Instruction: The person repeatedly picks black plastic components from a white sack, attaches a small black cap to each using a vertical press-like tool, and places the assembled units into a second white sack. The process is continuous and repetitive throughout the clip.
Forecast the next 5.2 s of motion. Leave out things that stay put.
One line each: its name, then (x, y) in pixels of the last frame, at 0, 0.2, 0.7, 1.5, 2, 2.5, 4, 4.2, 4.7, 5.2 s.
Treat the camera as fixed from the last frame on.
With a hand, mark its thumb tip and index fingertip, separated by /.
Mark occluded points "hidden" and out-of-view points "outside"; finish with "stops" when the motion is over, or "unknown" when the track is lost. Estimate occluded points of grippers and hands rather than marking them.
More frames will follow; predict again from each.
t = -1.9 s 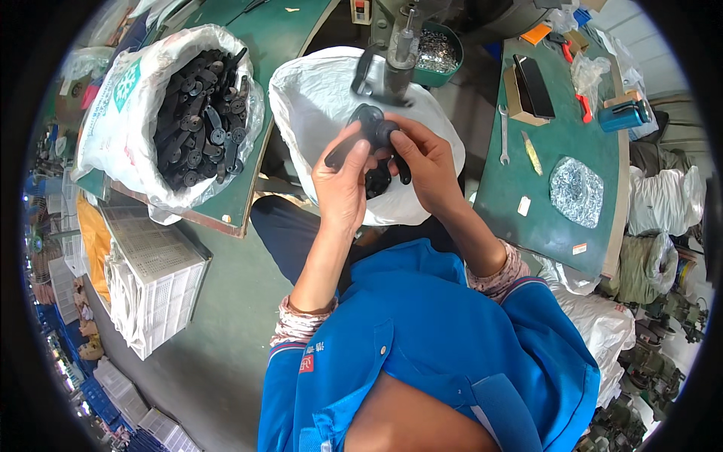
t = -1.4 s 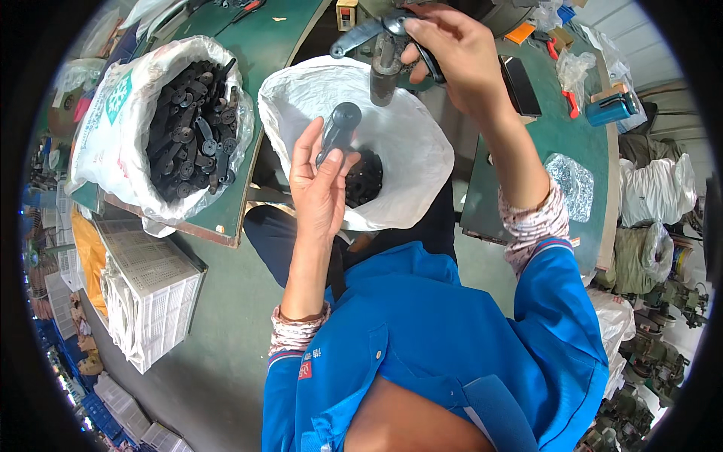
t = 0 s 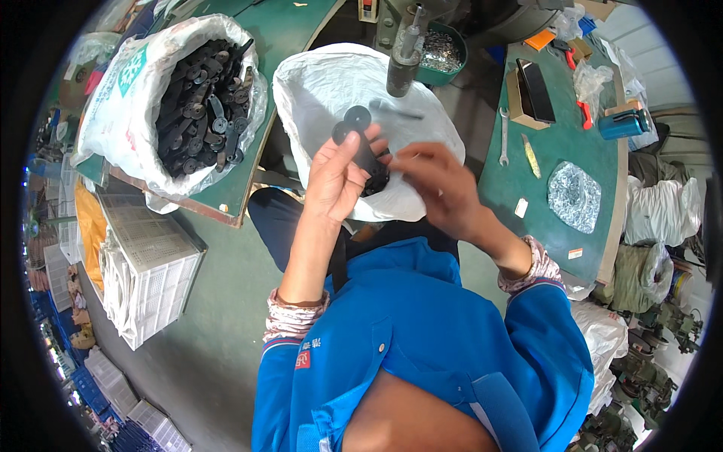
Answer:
black plastic hinged arm pair: hidden (398, 130) (408, 17) outside outside outside hidden hidden hidden hidden
black plastic arm with round head: hidden hidden (385, 146) (462, 134) (472, 135) (482, 170) (468, 177) (469, 175) (469, 178) (400, 136)
bunch of black plastic parts: hidden hidden hidden hidden hidden (224, 62) (194, 75) (194, 76) (190, 84) (268, 93)
left hand: (352, 137)/(363, 127) (386, 146)/(388, 137) (387, 153)/(397, 141) (387, 230)/(388, 208) (273, 146)/(253, 125) (236, 79)/(237, 44) (186, 77)/(183, 64) (185, 81)/(184, 65) (182, 93)/(181, 83) (253, 127)/(264, 103)
right hand: (410, 181)/(394, 161) (416, 132)/(401, 113) outside/(416, 13) (452, 130)/(465, 128) (459, 130)/(464, 133) (472, 160)/(473, 157) (456, 169)/(452, 163) (456, 166)/(450, 161) (454, 169)/(449, 161) (400, 137)/(390, 132)

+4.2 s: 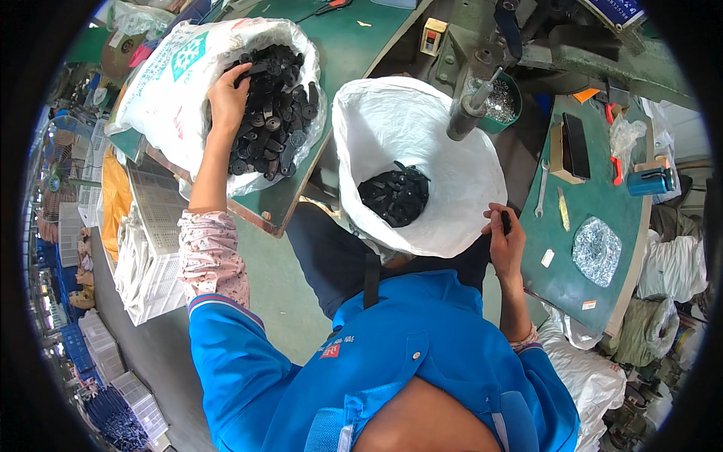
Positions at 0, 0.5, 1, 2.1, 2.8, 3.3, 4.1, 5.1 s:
black plastic arm with round head: (506, 223) (506, 225) (456, 180) (491, 86) hidden hidden hidden hidden
bunch of black plastic parts: (255, 75) (251, 82) (335, 112) (394, 141) (395, 165) (420, 174) (406, 142) (429, 177)
black plastic arm with round head: hidden hidden hidden hidden (474, 187) (465, 187) (492, 88) hidden
left hand: (245, 77)/(246, 60) (242, 89)/(241, 78) (316, 142)/(329, 120) (364, 164)/(368, 146) (370, 189)/(373, 170) (396, 204)/(413, 186) (392, 163)/(384, 145) (394, 187)/(408, 173)
right hand: (496, 213)/(491, 206) (494, 216)/(490, 206) (456, 181)/(447, 173) (495, 84)/(481, 71) (490, 193)/(477, 185) (471, 186)/(455, 180) (495, 90)/(486, 78) (487, 167)/(472, 151)

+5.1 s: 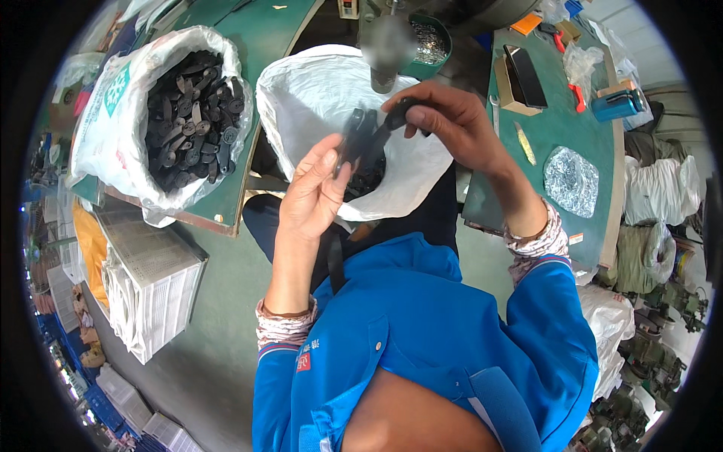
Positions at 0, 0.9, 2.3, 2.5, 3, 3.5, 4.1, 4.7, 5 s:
black plastic arm with round head: (404, 113) (396, 40) hidden hidden hidden hidden hidden hidden hidden
black plastic arm with round head: hidden hidden (372, 161) (369, 160) (411, 160) (401, 177) (409, 175) (397, 179) (402, 178)
left hand: (324, 157)/(335, 140) (345, 143)/(332, 122) (361, 145)/(355, 129) (369, 148)/(361, 131) (239, 150)/(212, 124) (229, 158)/(216, 111) (194, 147)/(201, 119) (185, 143)/(200, 108) (172, 148)/(179, 108)
right hand: (413, 111)/(393, 99) (388, 142)/(396, 104) (408, 22)/(399, 11) (406, 121)/(392, 100) (421, 170)/(410, 159) (411, 187)/(401, 176) (418, 185)/(408, 175) (407, 188)/(398, 180) (411, 188)/(404, 181)

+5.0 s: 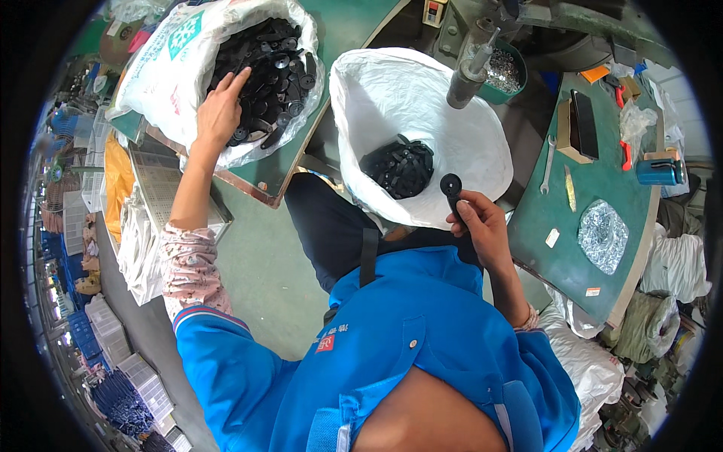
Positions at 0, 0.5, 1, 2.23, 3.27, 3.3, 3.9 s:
black plastic arm with round head: (453, 193) (474, 195) (467, 196) (512, 59) hidden hidden hidden
bunch of black plastic parts: (242, 90) (231, 95) (213, 109) (401, 140) (419, 161) (420, 163) (417, 157)
left hand: (230, 105)/(247, 68) (227, 111)/(226, 74) (217, 115)/(203, 88) (411, 148)/(398, 94) (423, 174)/(432, 122) (425, 179)/(437, 128) (408, 138)/(416, 129)
right hand: (460, 204)/(454, 196) (472, 198)/(471, 188) (473, 189)/(457, 171) (522, 29)/(508, 21) (477, 133)/(470, 114) (471, 132)/(466, 112) (454, 171)/(449, 157)

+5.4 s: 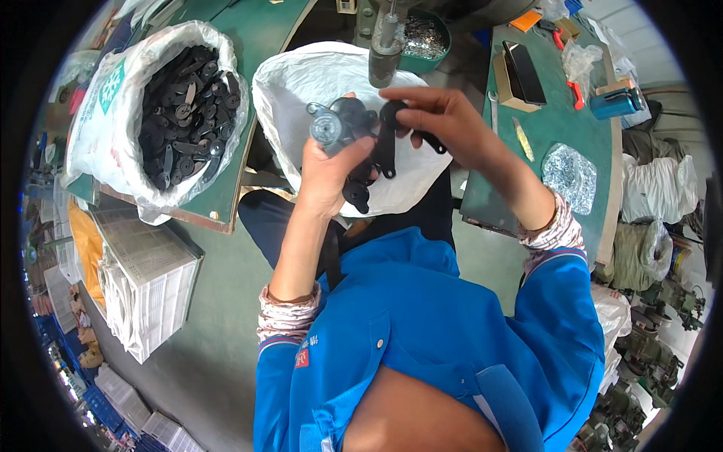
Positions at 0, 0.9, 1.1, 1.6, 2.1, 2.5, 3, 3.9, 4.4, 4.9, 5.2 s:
bunch of black plastic parts: (345, 138) (325, 105) (324, 104) (315, 118) (351, 143) (342, 142) (350, 142) (326, 124) (335, 124) (343, 136) (350, 141)
black plastic hinged arm pair: (395, 119) (386, 19) (388, 18) hidden hidden hidden hidden hidden hidden hidden hidden
black plastic hinged arm pair: hidden hidden hidden (402, 126) (389, 149) (391, 145) (396, 128) (392, 12) stops
black plastic hinged arm pair: hidden hidden hidden hidden hidden hidden hidden hidden hidden (426, 112) (419, 91)
left hand: (370, 142)/(356, 103) (330, 89)/(333, 77) (336, 92)/(335, 80) (325, 110)/(331, 102) (367, 142)/(368, 117) (376, 168)/(357, 124) (379, 171)/(369, 135) (345, 135)/(340, 112) (357, 142)/(343, 117) (332, 117)/(348, 116) (332, 119)/(354, 120)
right hand: (404, 111)/(386, 94) (394, 15)/(384, 19) (368, 142)/(375, 104) (405, 160)/(393, 138) (402, 161)/(393, 147) (402, 154)/(392, 134) (412, 128)/(400, 117) outside (405, 46)/(391, 41) (434, 125)/(416, 104) (406, 182)/(375, 171)

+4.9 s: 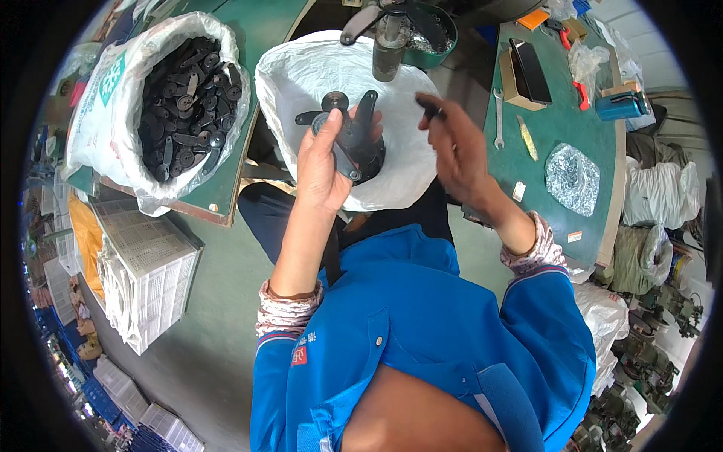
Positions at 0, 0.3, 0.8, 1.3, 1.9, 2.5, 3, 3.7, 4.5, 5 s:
black plastic hinged arm pair: (429, 107) (423, 86) (410, 43) (390, 9) (400, 7) hidden hidden hidden hidden hidden
black plastic hinged arm pair: hidden hidden hidden hidden (405, 120) (415, 6) (405, 9) (405, 9) hidden hidden
black plastic arm with round head: hidden hidden hidden hidden hidden (362, 151) (363, 142) (457, 107) (431, 147) (428, 152)
bunch of black plastic parts: hidden hidden hidden hidden hidden hidden hidden (208, 105) (215, 77) (216, 86)
left hand: (334, 111)/(350, 110) (334, 113)/(356, 114) (339, 122)/(349, 115) (327, 123)/(342, 118) (327, 115)/(340, 98) (358, 132)/(373, 118) (355, 124)/(368, 109) (226, 111)/(197, 96) (237, 96)/(223, 74) (241, 111)/(232, 82)
right hand: (437, 121)/(420, 99) (408, 178)/(376, 166) (426, 55)/(422, 36) outside (408, 115)/(391, 101) outside (430, 63)/(408, 67) (466, 102)/(449, 96) (440, 139)/(425, 138) (434, 144)/(419, 144)

